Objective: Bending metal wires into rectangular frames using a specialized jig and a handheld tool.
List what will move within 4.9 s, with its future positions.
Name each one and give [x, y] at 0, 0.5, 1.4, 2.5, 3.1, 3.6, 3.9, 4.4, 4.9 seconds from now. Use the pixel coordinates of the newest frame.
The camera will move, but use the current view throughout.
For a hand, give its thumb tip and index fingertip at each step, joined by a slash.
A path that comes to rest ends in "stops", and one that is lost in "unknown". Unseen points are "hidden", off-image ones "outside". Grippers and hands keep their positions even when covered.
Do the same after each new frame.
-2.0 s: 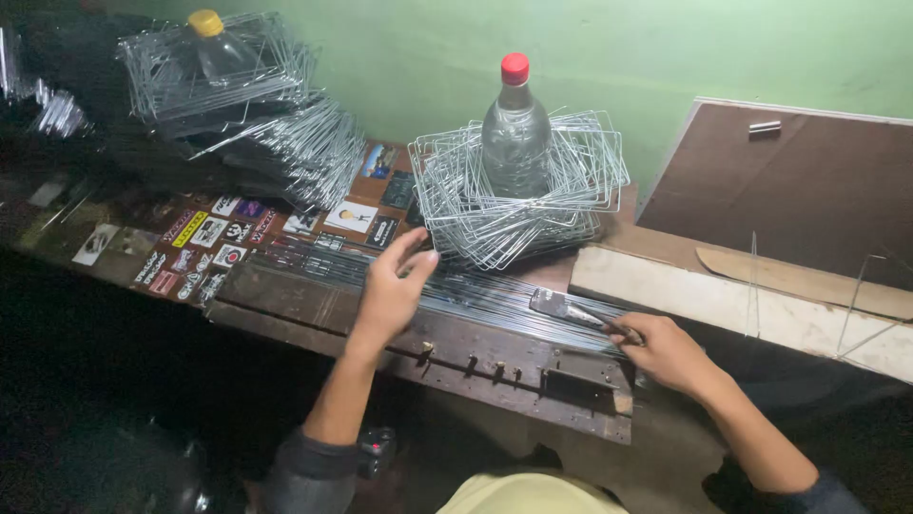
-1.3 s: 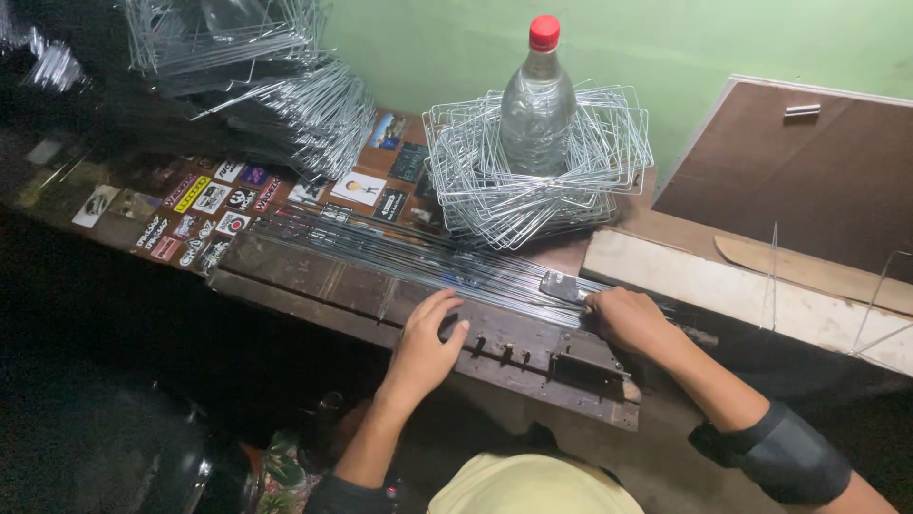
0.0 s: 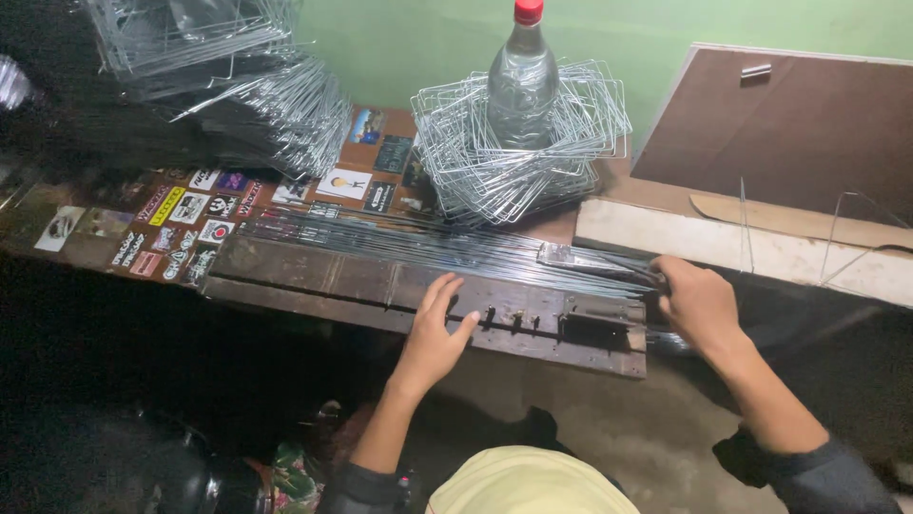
handheld metal bending tool: [649, 274] [715, 331] [684, 353] [704, 333] [710, 331] [722, 335] [727, 332] [700, 294] [671, 279]
thin silver metal wire: hidden [655, 309] [577, 324] [661, 329] [665, 323] [666, 325] [667, 326] [661, 325] [654, 322]
left hand: [474, 315]/[460, 280] [454, 297]/[403, 248] [521, 307]/[523, 306] [561, 341]/[540, 306] [553, 345]/[531, 296] [552, 344]/[529, 297] [552, 345]/[530, 297] [559, 351]/[533, 299] [564, 356]/[533, 298]
right hand: [665, 292]/[656, 271] [729, 338]/[712, 319] [706, 368]/[685, 342] [724, 344]/[712, 329] [730, 339]/[723, 327] [727, 344]/[728, 329] [752, 339]/[745, 324] [718, 293]/[734, 288] [690, 274]/[702, 258]

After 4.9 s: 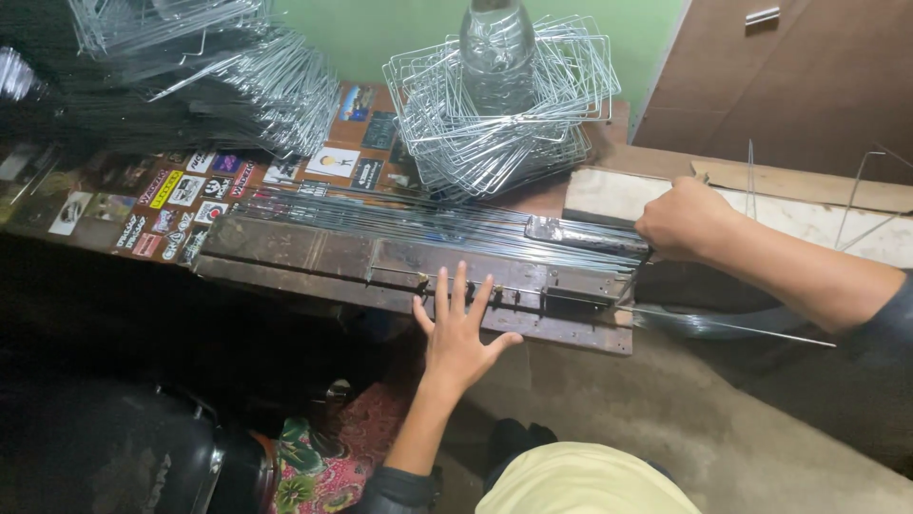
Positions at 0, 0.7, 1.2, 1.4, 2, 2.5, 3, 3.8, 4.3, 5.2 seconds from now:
handheld metal bending tool: [642, 260] [638, 267] [643, 273] [649, 275] [664, 288] [671, 301] [671, 315] [684, 319] [620, 423] [670, 375]
thin silver metal wire: [616, 304] [614, 306] [616, 306] [615, 305] [616, 305] [614, 297] [615, 300] [613, 302] [616, 300] [503, 282]
left hand: [520, 338]/[489, 277] [519, 337]/[488, 277] [521, 337]/[490, 276] [521, 336]/[491, 276] [519, 334]/[490, 273] [520, 327]/[491, 270] [518, 329]/[490, 273] [520, 329]/[492, 271] [515, 322]/[492, 268] [443, 316]/[446, 303]
right hand: [661, 255]/[675, 238] [661, 268]/[662, 245] [669, 273]/[679, 261] [675, 280]/[692, 272] [684, 305]/[699, 301] [687, 327]/[711, 331] [678, 346]/[696, 356] [688, 333]/[700, 338] [610, 427]/[607, 417] [670, 388]/[673, 372]

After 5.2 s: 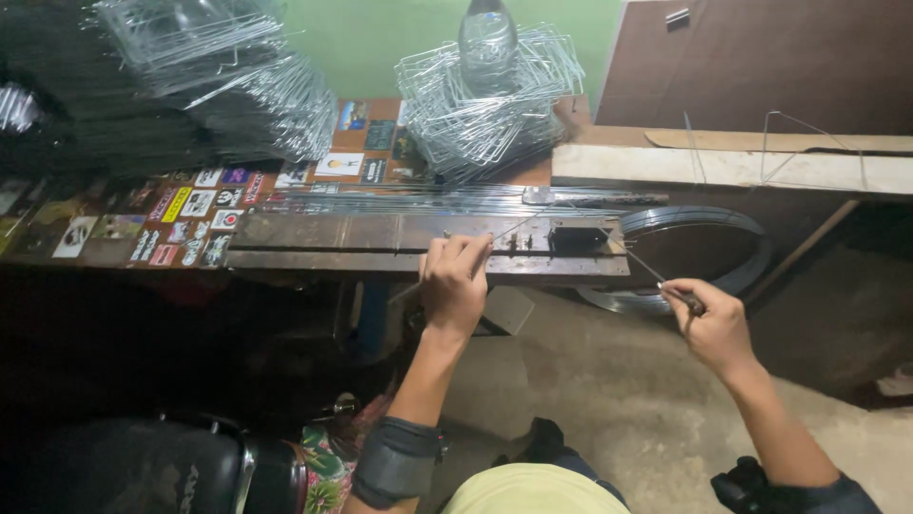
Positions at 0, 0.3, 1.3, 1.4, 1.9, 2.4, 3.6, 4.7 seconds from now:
handheld metal bending tool: [666, 284] [666, 263] [654, 230] [655, 230] [649, 229] [652, 225] [615, 218] [615, 231]
thin silver metal wire: [535, 216] [524, 224] [524, 235] [524, 237] [524, 241] [521, 243] [519, 250] [518, 254]
left hand: [488, 253]/[490, 241] [501, 294]/[498, 266] [524, 297]/[515, 279] [514, 283]/[508, 268] [519, 271]/[519, 243] [522, 270]/[523, 238] [519, 288]/[522, 243] [520, 290]/[523, 241]
right hand: [668, 294]/[668, 282] [680, 270]/[672, 260] [667, 238]/[669, 241] [662, 239]/[670, 242] [651, 241]/[660, 238] [663, 236]/[660, 227] [624, 190]/[632, 193] [637, 213]/[632, 206]

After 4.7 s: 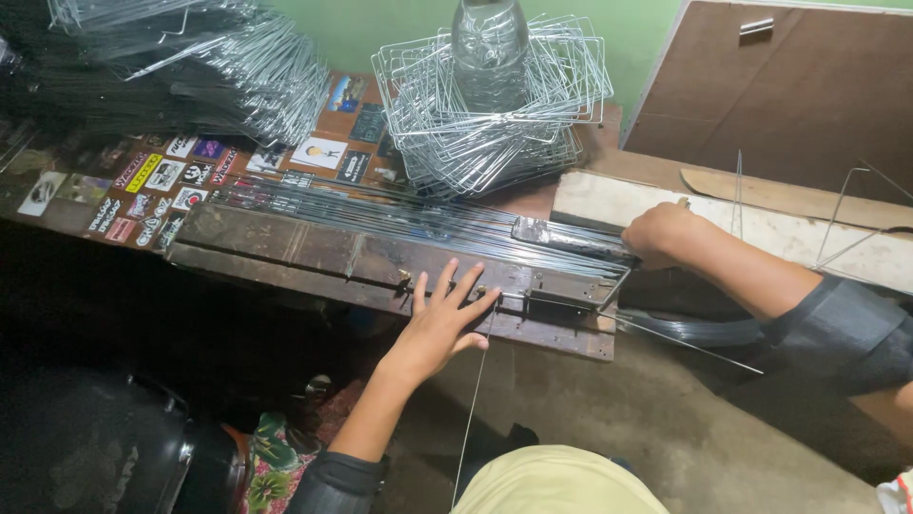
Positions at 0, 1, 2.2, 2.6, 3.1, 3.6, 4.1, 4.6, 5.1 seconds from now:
handheld metal bending tool: [623, 277] [647, 297] [653, 326] [648, 327] [623, 334] [627, 363] [599, 360] [587, 371] [579, 370]
thin silver metal wire: [496, 294] [501, 286] [504, 279] [503, 281] [501, 285] [505, 288] [481, 310] [423, 352] [410, 379]
left hand: [485, 347]/[497, 291] [489, 338]/[503, 286] [486, 333]/[499, 287] [485, 333]/[499, 289] [488, 338]/[499, 289] [484, 335]/[493, 288] [463, 335]/[459, 275] [424, 352]/[460, 322] [425, 359]/[430, 358]
right hand: [653, 262]/[651, 250] [679, 301]/[689, 294] [671, 353]/[684, 368] [669, 350]/[679, 356] [618, 347]/[636, 358] [591, 373]/[583, 373] [550, 371]/[537, 366] [539, 399]/[536, 402] [559, 393]/[570, 385]

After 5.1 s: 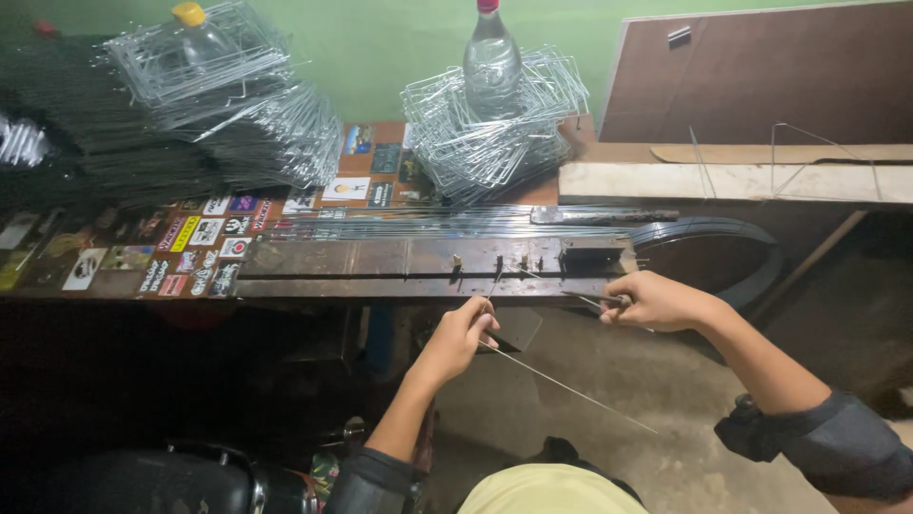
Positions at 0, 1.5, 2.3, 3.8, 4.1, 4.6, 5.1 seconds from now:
handheld metal bending tool: [616, 298] [641, 244] [632, 257] [642, 244] [633, 242] [629, 244] [635, 253]
thin silver metal wire: [478, 340] [498, 334] [502, 341] [505, 349] stops
left hand: [489, 317]/[492, 318] [485, 295]/[481, 272] [505, 299]/[496, 262] [499, 307]/[501, 266] stops
right hand: [605, 319]/[611, 315] [630, 260]/[630, 263] [640, 261]/[634, 255] [659, 226]/[666, 223] [641, 215]/[654, 217] [638, 221]/[644, 224] [655, 231]/[658, 230]

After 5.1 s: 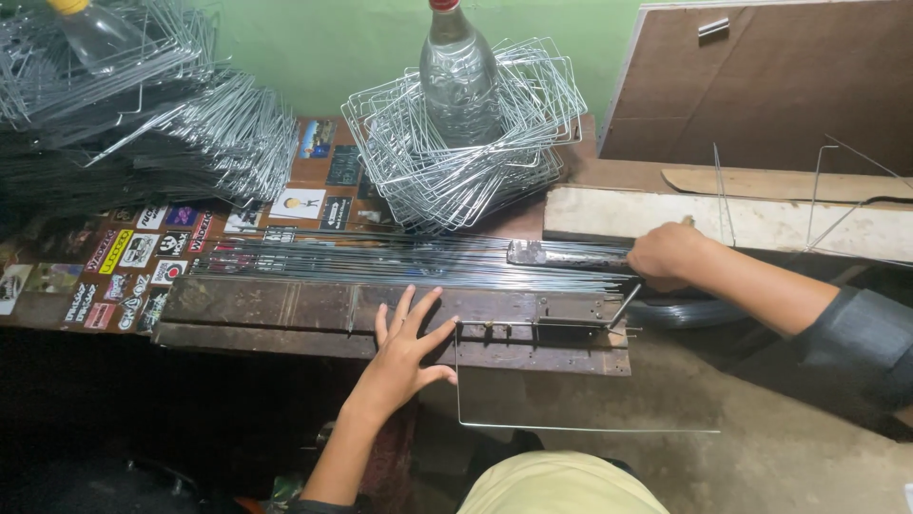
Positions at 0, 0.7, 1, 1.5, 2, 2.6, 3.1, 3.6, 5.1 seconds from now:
handheld metal bending tool: [632, 294] [651, 313] [655, 316] [658, 332] [657, 339] [653, 342] [659, 378] [638, 408] [635, 322]
thin silver metal wire: [461, 423] [460, 420] [460, 419] [461, 417] [461, 409] [460, 406] [454, 416] [461, 404] [442, 397]
left hand: [454, 383]/[457, 323] [455, 380]/[459, 322] [455, 379]/[458, 322] [456, 378]/[459, 321] [457, 374]/[459, 316] [454, 374]/[457, 315] [450, 378]/[455, 319] [439, 372]/[453, 322] [444, 350]/[453, 354]
right hand: [658, 270]/[662, 268] [681, 315]/[695, 310] [685, 323]/[697, 323] [681, 344]/[700, 348] [680, 358]/[694, 363] [674, 364]/[686, 370] [652, 391]/[659, 383] [646, 421]/[646, 414] [657, 330]/[649, 317]

